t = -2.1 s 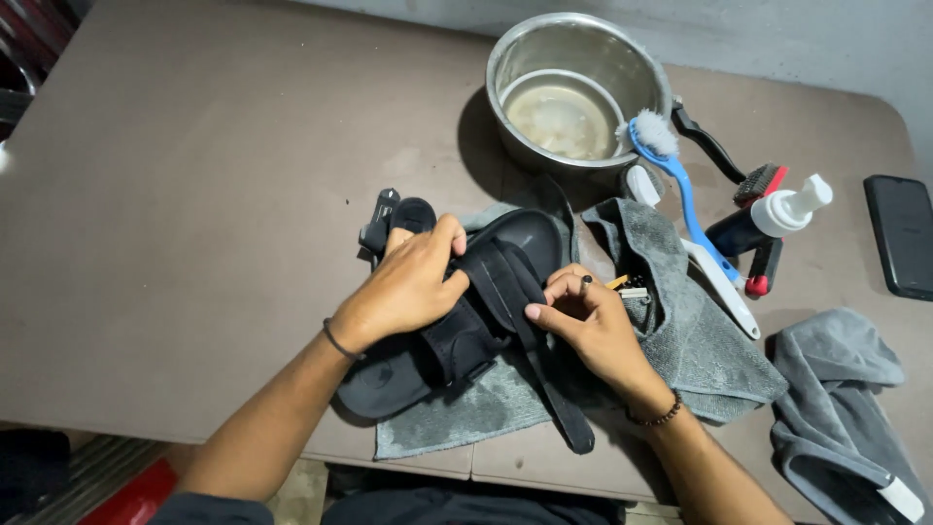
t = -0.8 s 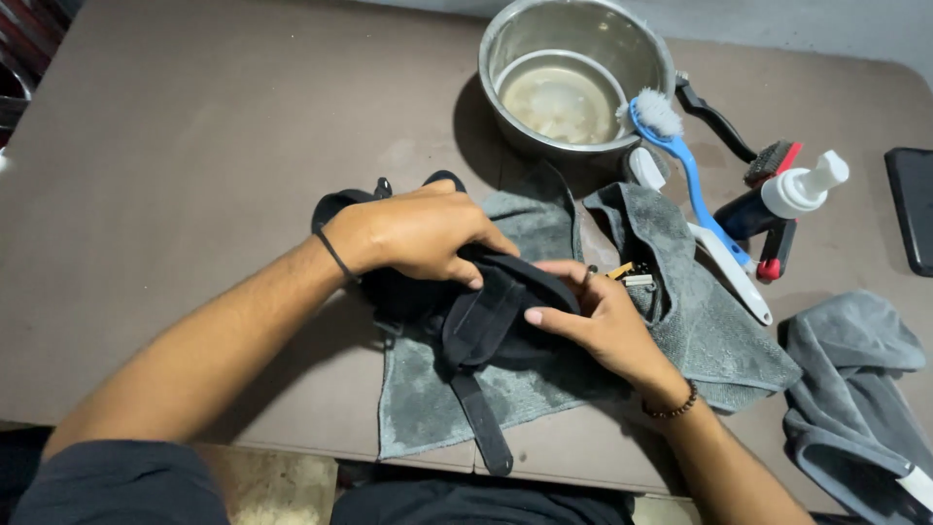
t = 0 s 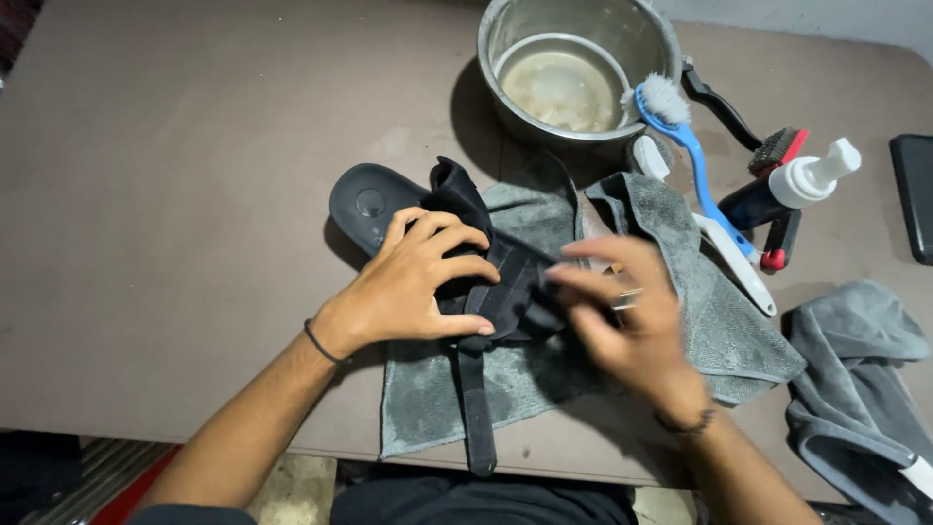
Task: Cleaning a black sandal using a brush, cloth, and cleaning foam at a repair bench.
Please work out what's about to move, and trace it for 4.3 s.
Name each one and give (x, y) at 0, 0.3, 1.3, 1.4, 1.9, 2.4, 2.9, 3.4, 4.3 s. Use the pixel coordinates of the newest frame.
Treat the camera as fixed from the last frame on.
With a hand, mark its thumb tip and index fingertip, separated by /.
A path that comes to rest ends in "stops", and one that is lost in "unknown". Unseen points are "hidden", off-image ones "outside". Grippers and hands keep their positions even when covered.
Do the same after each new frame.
dark foam bottle with white pump: (784, 188) (784, 188) (659, 263) (756, 233) (817, 215) (568, 314) (558, 313) (532, 288) (539, 267)
left hand: (493, 332)/(490, 277) (488, 342)/(502, 247) (487, 349)/(500, 235) (486, 349)/(499, 235) (486, 347)/(498, 235) (488, 347)/(498, 235) (488, 344)/(498, 234) (489, 347)/(490, 235) (489, 348)/(488, 238)
right hand: (575, 285)/(564, 271) (785, 167)/(908, 132) (631, 284)/(689, 204) (716, 245)/(787, 194) (781, 210)/(890, 167) (558, 346)/(532, 277) (545, 346)/(523, 281) (524, 317)/(489, 259) (526, 298)/(496, 237)

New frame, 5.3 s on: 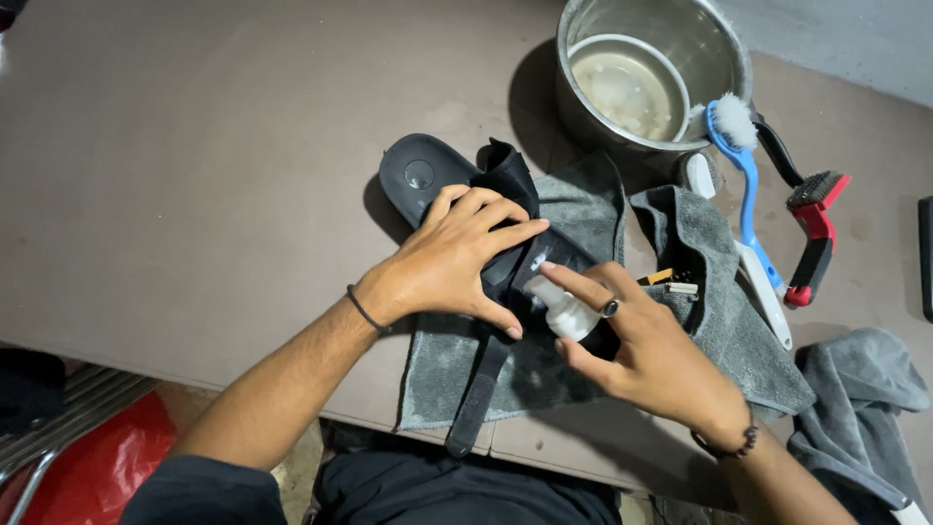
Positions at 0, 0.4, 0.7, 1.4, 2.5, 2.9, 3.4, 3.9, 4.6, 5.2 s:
dark foam bottle with white pump: (574, 316) (568, 313) (612, 290) (696, 256) (865, 190) (834, 214) stops
grey microfiber cloth: (714, 303) (714, 303) (714, 303) (714, 303) (714, 303) (714, 303) (745, 325) (817, 438) (844, 455) (844, 455)
wooden scrub brush with black bristles: (663, 279) (663, 279) (663, 279) (663, 279) (663, 279) (663, 279) (663, 279) (663, 279) (697, 266) (581, 240)
right hand: (560, 343)/(541, 270) (550, 336)/(535, 278) (603, 321)/(598, 251) (676, 286)/(686, 219) (835, 187)/(911, 163) (804, 205)/outside (736, 313)/(726, 266) (844, 431)/(847, 404) (688, 273)/(706, 228) (569, 266)/(581, 219)

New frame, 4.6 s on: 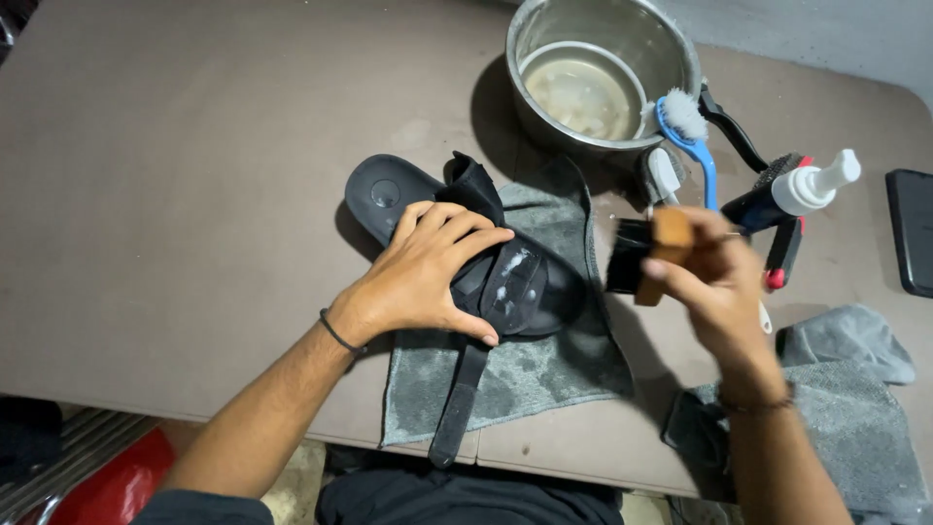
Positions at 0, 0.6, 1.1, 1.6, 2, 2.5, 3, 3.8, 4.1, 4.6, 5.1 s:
wooden scrub brush with black bristles: (652, 257) (540, 240) (511, 255) (530, 246) (551, 239) (522, 308) (552, 254) (524, 288) (552, 251) (542, 252) (521, 280)
left hand: (495, 349)/(511, 238) (496, 352)/(501, 238) (495, 351)/(501, 205) (494, 355)/(495, 208) (495, 357)/(492, 215) stops
right hand: (650, 265)/(664, 220) (537, 268)/(541, 221) (509, 283)/(509, 237) (505, 273)/(498, 227) (523, 270)/(521, 222) (507, 342)/(491, 284) (529, 294)/(528, 234) (513, 320)/(504, 274) (559, 267)/(530, 250) (536, 280)/(521, 252) (513, 309)/(494, 271)

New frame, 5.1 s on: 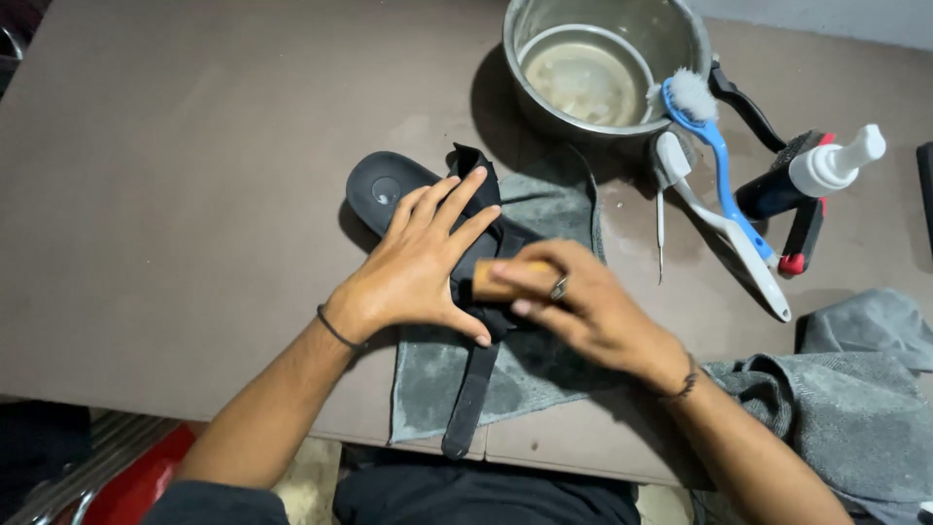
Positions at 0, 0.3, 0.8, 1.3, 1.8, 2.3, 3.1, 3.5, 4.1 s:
wooden scrub brush with black bristles: (510, 281) (602, 69) (561, 65) (590, 69) (512, 298) (503, 301) (554, 294) (587, 263) (537, 334)
right hand: (515, 306)/(494, 268) (613, 109)/(620, 37) (593, 76)/(580, 76) (592, 100)/(604, 78) (534, 327)/(510, 284) (524, 331)/(501, 283) (568, 319)/(546, 271) (592, 288)/(578, 241) (550, 340)/(530, 307)

